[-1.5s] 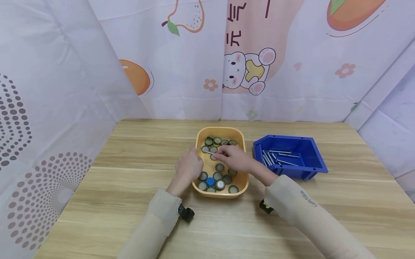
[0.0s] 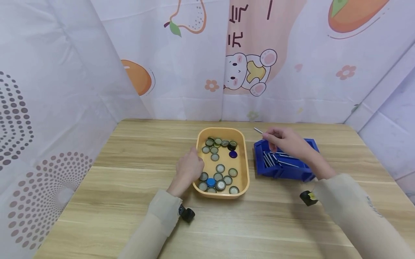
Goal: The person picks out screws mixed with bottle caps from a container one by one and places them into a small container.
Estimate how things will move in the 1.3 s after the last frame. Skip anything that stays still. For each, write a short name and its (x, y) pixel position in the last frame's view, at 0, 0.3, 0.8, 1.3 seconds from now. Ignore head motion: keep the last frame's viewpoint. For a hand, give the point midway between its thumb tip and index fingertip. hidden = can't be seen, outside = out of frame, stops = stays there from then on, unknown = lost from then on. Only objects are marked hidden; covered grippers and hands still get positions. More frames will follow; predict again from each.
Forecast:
silver screw: (259, 131) (269, 132) (279, 142) hidden
right hand: (268, 138) (279, 140) (289, 150) (288, 147)

